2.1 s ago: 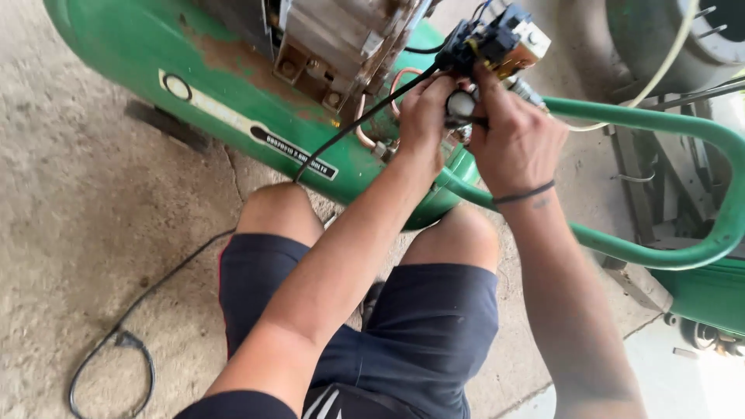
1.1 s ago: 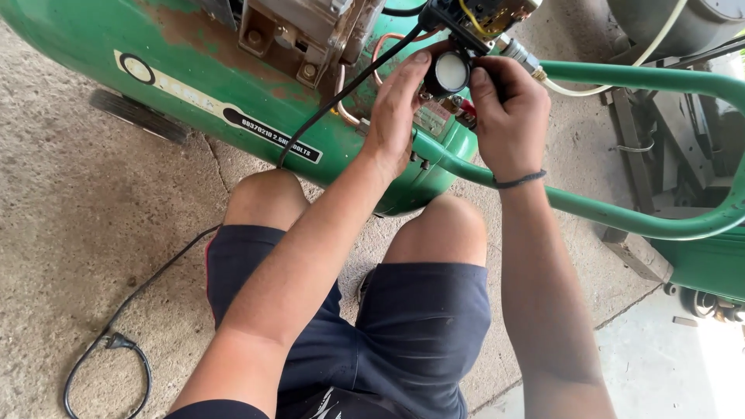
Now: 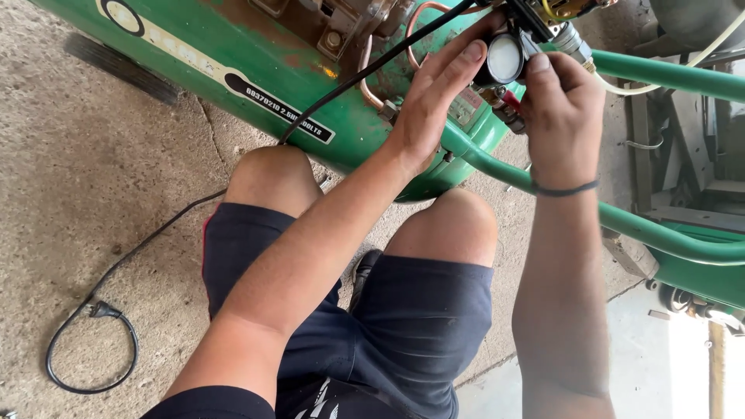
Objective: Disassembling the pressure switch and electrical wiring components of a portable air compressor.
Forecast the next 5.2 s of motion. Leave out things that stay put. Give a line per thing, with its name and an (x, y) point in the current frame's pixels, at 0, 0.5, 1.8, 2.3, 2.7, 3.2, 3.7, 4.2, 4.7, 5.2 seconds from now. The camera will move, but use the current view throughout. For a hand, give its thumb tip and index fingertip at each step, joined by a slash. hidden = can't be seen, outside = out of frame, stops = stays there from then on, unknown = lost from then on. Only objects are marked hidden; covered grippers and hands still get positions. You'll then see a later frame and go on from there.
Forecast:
left hand: (478, 48)/(499, 12) (478, 49)/(498, 18) (485, 42)/(506, 12) (486, 50)/(499, 12) (493, 51)/(512, 26) (495, 45)/(518, 17) (490, 47)/(500, 16) (496, 54)/(501, 14) (493, 55)/(504, 16) (490, 29)/(504, 40)
right hand: (536, 55)/(524, 79) (539, 48)/(528, 78) (533, 45)/(538, 81) (539, 36)/(534, 84) (533, 43)/(517, 83) (530, 61)/(536, 69) (528, 56)/(545, 61) (528, 53)/(542, 68) (525, 53)/(537, 62) (525, 56)/(526, 59)

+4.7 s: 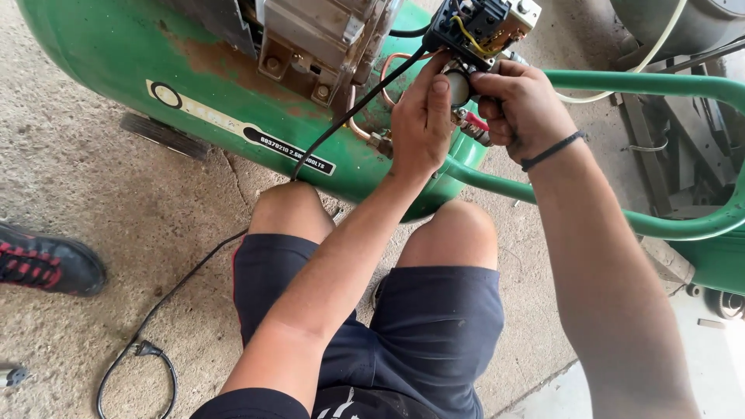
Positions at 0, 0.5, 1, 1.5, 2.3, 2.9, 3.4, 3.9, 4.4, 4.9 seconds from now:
small metal pliers: (475, 72) (475, 76) (479, 78) (475, 76) (477, 76) (486, 87) (492, 97) (491, 139) (371, 243) (439, 173)
small screwdriver bit: hidden hidden hidden hidden hidden hidden hidden (406, 134) (349, 204) (423, 164)
left hand: (438, 84)/(448, 55) (435, 66)/(452, 73) (444, 63)/(451, 53) (445, 62)/(449, 63) (448, 60)/(456, 59) (443, 62)/(454, 57) (438, 67)/(443, 58) (418, 143)/(408, 117) (350, 210)/(351, 198) (414, 162)/(421, 163)
right hand: (472, 80)/(482, 85) (471, 82)/(473, 85) (476, 80)/(481, 86) (477, 77)/(471, 85) (474, 79)/(469, 86) (496, 100)/(492, 109) (502, 98)/(498, 92) (482, 143)/(475, 136) (379, 245)/(379, 241) (416, 174)/(419, 161)

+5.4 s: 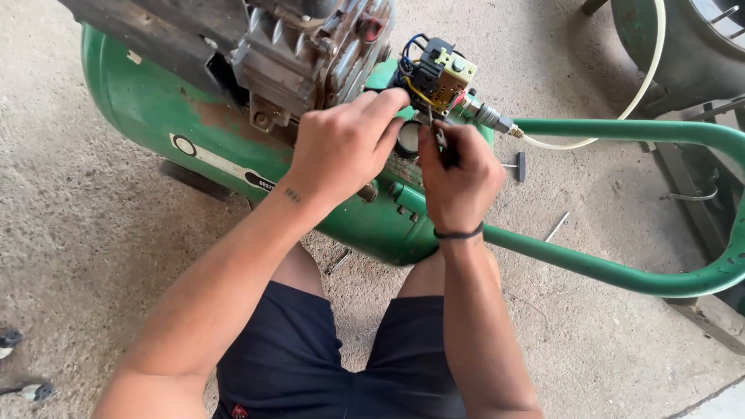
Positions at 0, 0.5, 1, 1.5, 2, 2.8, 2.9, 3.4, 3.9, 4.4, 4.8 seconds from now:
small metal pliers: (439, 135) (432, 129) (424, 118) (424, 122) (426, 116) (448, 192) (421, 226) (361, 251) (363, 250) (358, 252) (357, 252)
small screwdriver bit: (431, 115) (425, 112) hidden hidden hidden hidden hidden (344, 240) stops
left hand: (400, 124)/(405, 107) (411, 88)/(389, 106) (388, 132)/(399, 86) (388, 134)/(394, 103) (379, 143)/(392, 121) (363, 137)/(376, 132) (349, 180)/(360, 174) (336, 238)/(338, 228) (343, 245)/(345, 236) stops
right hand: (428, 130)/(438, 133) (423, 120)/(431, 128) (420, 118)/(427, 120) (422, 121)/(429, 122) (424, 114)/(433, 113) (426, 177)/(433, 178) (403, 213)/(403, 209) (355, 248)/(356, 243) (356, 250)/(362, 246) (354, 255)/(360, 249) (352, 254)/(357, 249)

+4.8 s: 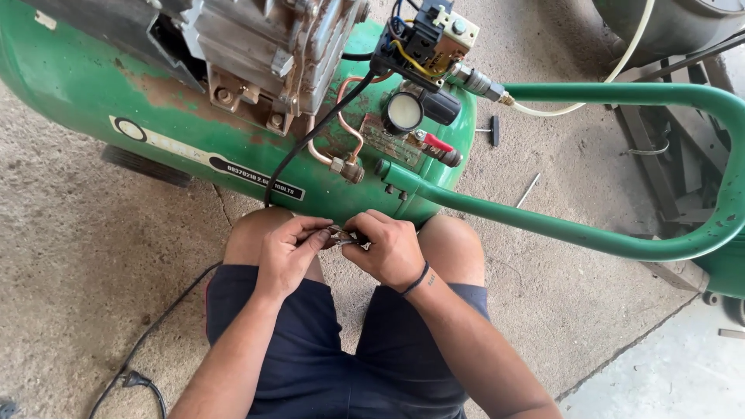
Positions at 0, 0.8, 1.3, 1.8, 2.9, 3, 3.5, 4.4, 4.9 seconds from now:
small metal pliers: (348, 237) (341, 242) (341, 237) (338, 245) (387, 243) (425, 261) (449, 270) (461, 297) (506, 299)
small screwdriver bit: (333, 229) (324, 236) (324, 237) (318, 234) (367, 234) (383, 239) hidden hidden hidden
left hand: (330, 232)/(334, 221) (325, 239)/(326, 229) (319, 238)/(320, 228) (317, 236)/(318, 227) (357, 244)/(356, 236) (379, 248)/(377, 227) (384, 180)/(388, 172) (383, 153)/(370, 163) (369, 126)/(368, 115)
right hand: (343, 240)/(348, 235) (331, 242)/(333, 251) (333, 229)/(335, 237) (327, 237)/(331, 235) (375, 245)/(379, 243) (415, 251)/(416, 254) (445, 264)/(447, 267) (454, 291)/(452, 292) (516, 304)/(504, 301)

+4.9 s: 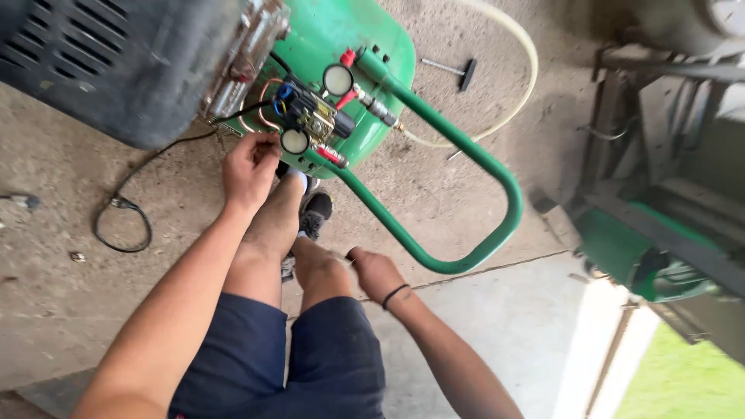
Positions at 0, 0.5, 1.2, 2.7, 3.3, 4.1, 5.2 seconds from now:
small metal pliers: (352, 257) (384, 112) (358, 78) (343, 77) hidden hidden hidden
left hand: (277, 149)/(279, 139) (286, 147)/(292, 121) (337, 162)/(340, 130) (328, 151)/(333, 131) (320, 143)/(332, 117) (295, 131)/(291, 121) (293, 63)/(312, 76)
right hand: (354, 262)/(351, 257) (381, 122)/(373, 114) (351, 82)/(342, 80) (337, 78)/(347, 77) (308, 63)/(328, 49) (309, 59)/(330, 52) (300, 53)/(306, 51)

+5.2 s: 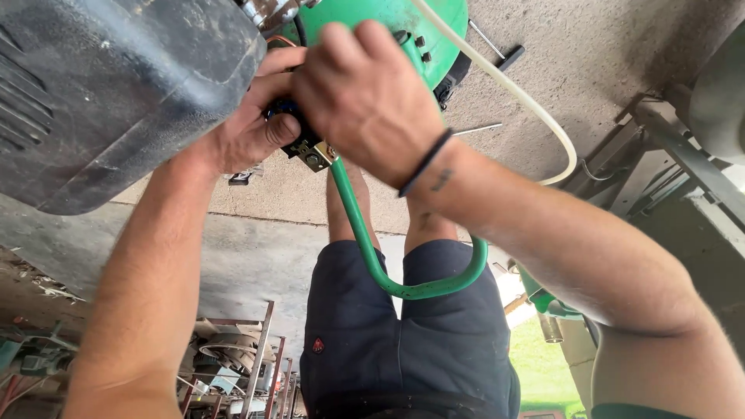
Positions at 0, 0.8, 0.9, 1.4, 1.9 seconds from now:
small metal pliers: hidden (330, 87) (334, 89) (353, 97) hidden
left hand: (294, 127)/(320, 100) (308, 117)/(323, 64) stops
right hand: (312, 85)/(321, 86) (328, 82)/(350, 84) (329, 73)/(351, 83) (355, 97)/(369, 106) (332, 85)/(351, 79)

